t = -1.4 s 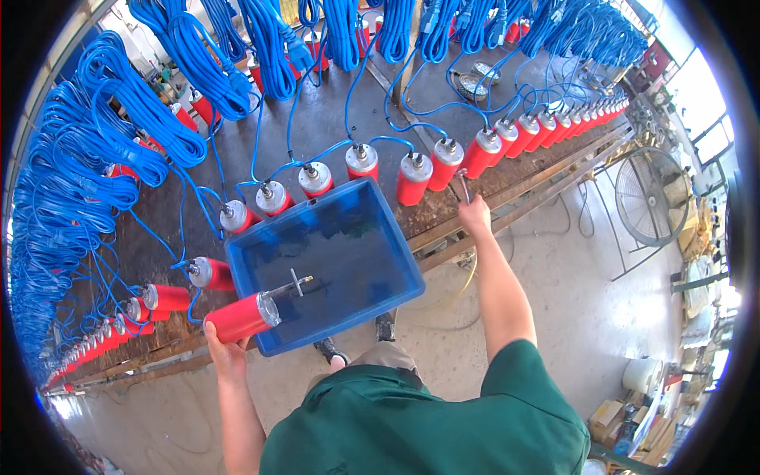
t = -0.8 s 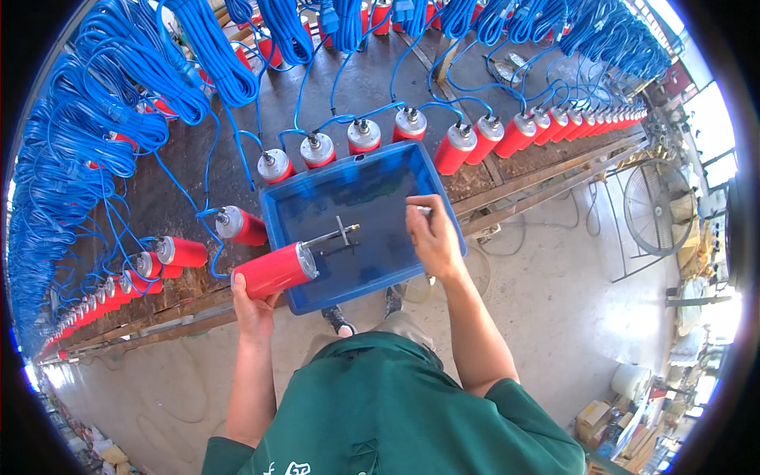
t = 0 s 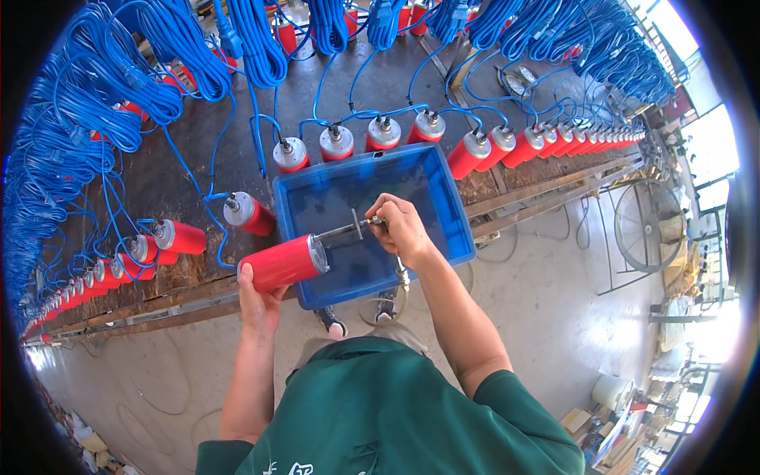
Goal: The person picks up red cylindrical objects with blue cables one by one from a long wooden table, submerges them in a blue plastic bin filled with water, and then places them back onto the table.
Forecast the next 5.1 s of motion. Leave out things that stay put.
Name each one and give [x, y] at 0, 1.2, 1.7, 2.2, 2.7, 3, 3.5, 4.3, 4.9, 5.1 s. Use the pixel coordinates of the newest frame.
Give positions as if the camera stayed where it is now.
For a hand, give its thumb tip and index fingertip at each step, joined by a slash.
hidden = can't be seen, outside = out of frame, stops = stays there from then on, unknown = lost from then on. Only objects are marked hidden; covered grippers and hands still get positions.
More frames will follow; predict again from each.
red cylindrical motor with blue cable: [283, 264] [366, 229] [355, 233] [366, 241] stops
metal T-handle valve rod: [347, 228] hidden [402, 214] [419, 223] stops
metal air nozzle with yellowish hose: [391, 241] [544, 196] [504, 175] [497, 177] stops
left hand: [242, 260]/[262, 250] [342, 218]/[328, 217] [325, 240]/[323, 241] [344, 255]/[326, 244] [311, 259]/[308, 247] [305, 259]/[304, 245] [306, 263]/[305, 251] stops
right hand: [382, 206]/[370, 213] [535, 196]/[535, 203] [505, 181]/[509, 178] [498, 191]/[500, 177] [455, 212]/[465, 193] [452, 214]/[460, 193] stops

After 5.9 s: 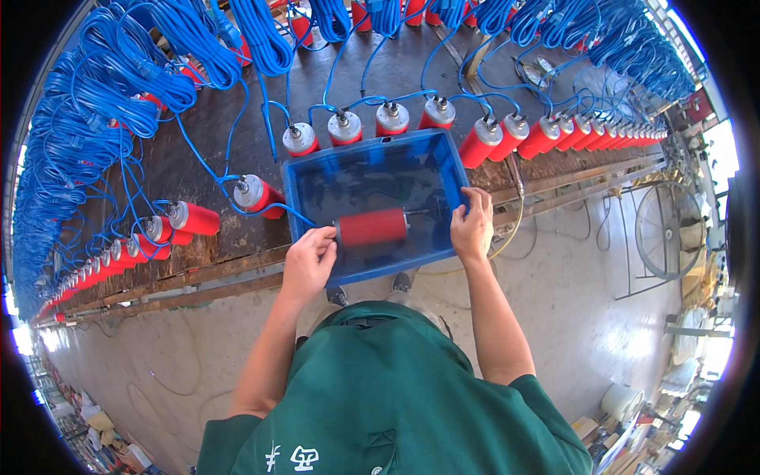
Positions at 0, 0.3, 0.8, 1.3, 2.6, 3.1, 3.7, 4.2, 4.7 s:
red cylindrical motor with blue cable: [370, 227] [370, 227] [374, 225] [346, 221] [316, 250] [317, 249] [313, 246] [322, 254] [305, 253]
metal T-handle valve rod: [427, 210] [427, 210] [415, 211] [409, 218] [378, 216] [388, 211] [388, 207] [375, 230] [357, 230]
left hand: [334, 242]/[334, 227] [374, 240]/[377, 211] [364, 241]/[379, 201] [332, 238]/[362, 195] [311, 261]/[327, 211] [313, 262]/[330, 210] [312, 262]/[328, 207] [318, 266]/[333, 217] [308, 268]/[327, 217]
right hand: [463, 203]/[466, 185] [462, 203]/[465, 185] [455, 204]/[461, 187] [452, 203]/[456, 189] [388, 208]/[381, 208] [399, 214]/[387, 194] [398, 203]/[388, 197] [373, 231]/[376, 222] [359, 235]/[366, 221]

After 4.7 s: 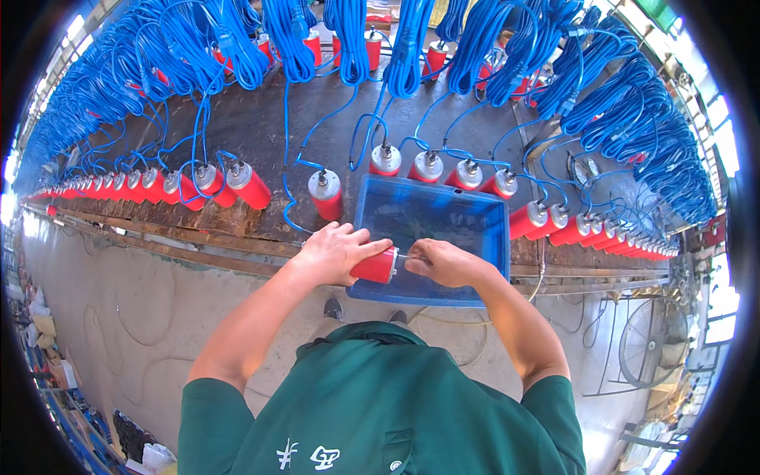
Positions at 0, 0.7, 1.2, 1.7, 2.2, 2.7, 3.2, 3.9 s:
red cylindrical motor with blue cable: [362, 261] [364, 261] [365, 262] [354, 253] [302, 235] [288, 191] [281, 187] [281, 187]
red cylindrical motor with blue cable: [327, 195] [327, 195] [327, 195] [327, 195] [327, 195] [327, 195] [326, 191] [324, 214]
metal T-handle valve rod: [410, 258] [415, 257] [411, 251] [402, 255] [445, 261] [478, 292] [472, 289] [445, 285]
left hand: [352, 276]/[390, 237] [352, 276]/[391, 237] [354, 276]/[390, 237] [321, 256]/[304, 242] [288, 221]/[276, 210] [298, 185]/[276, 161] [335, 204]/[309, 172] [315, 211]/[294, 189]
right hand: [411, 263]/[418, 253] [410, 263]/[420, 253] [398, 266]/[405, 237] [377, 274]/[388, 242] [417, 272]/[429, 247] [457, 290]/[467, 276] [459, 285]/[466, 277] [441, 296]/[440, 278]

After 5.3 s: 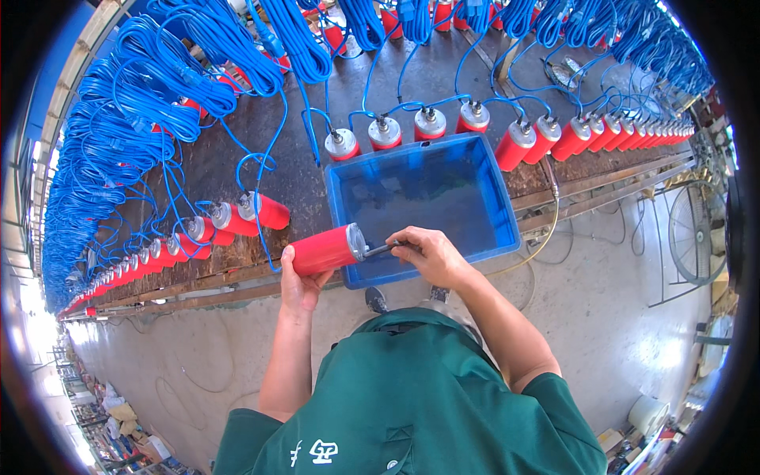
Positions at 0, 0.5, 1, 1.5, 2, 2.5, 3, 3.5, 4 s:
right hand: [395, 245]/[392, 238] [412, 216]/[402, 232] [408, 223]/[412, 223] [406, 217]/[413, 232] [407, 230]/[408, 231] [406, 236]/[407, 223] [401, 242]/[409, 229] [401, 236]/[398, 220] [388, 229]/[399, 237]

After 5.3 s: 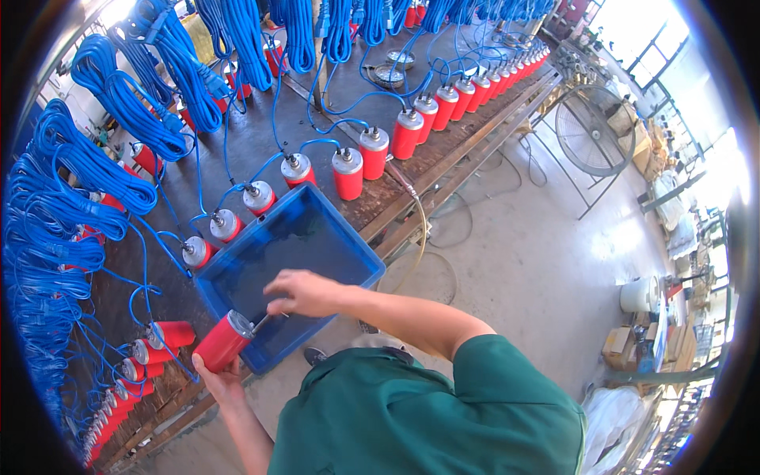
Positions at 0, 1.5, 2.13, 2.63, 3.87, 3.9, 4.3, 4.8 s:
red cylindrical motor with blue cable: [223, 341] [224, 343] [220, 342] [217, 342] [279, 283] stops
metal T-handle valve rod: [265, 319] [259, 307] [253, 310] [251, 308] [325, 254] [325, 253] [327, 260] [327, 260]
metal air nozzle with yellowish hose: [403, 180] [293, 273] [291, 295] [290, 294] [405, 179] stops
left hand: [191, 354]/[205, 342] [198, 357]/[214, 342] [197, 355]/[214, 339] [194, 355]/[211, 339] [268, 298]/[271, 299] [270, 298]/[270, 299] [284, 317]/[275, 312] [286, 331]/[284, 330]
right hand: [272, 297]/[273, 284] [277, 268]/[274, 258] [271, 277]/[267, 287] [270, 275]/[266, 280] [409, 187]/[410, 180] [410, 186]/[410, 178] [412, 191]/[406, 175] [362, 231]/[362, 211]

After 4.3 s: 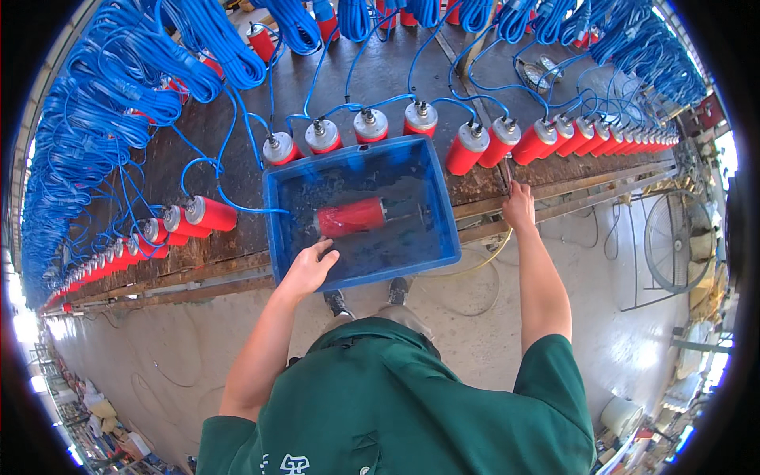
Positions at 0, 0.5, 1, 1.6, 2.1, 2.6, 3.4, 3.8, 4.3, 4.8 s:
metal T-handle valve rod: [406, 216] [406, 216] [406, 216] [406, 216] [406, 216] [406, 216] [406, 216] [406, 216] [402, 220] [393, 229]
left hand: [334, 250]/[327, 240] [331, 265]/[328, 262] [332, 262]/[329, 260] [334, 263]/[330, 262] [332, 262]/[329, 263] [333, 263]/[330, 262] [332, 264]/[330, 259] [350, 233]/[352, 205] [353, 232]/[362, 200] [340, 236]/[362, 195]
right hand: [509, 195]/[510, 177] [453, 208]/[463, 190] [444, 213]/[453, 190] [444, 214]/[453, 190] [442, 213]/[451, 191] [442, 214]/[450, 191] [442, 214]/[450, 192] [443, 214]/[449, 193] [440, 218]/[447, 194] [437, 220]/[445, 195]

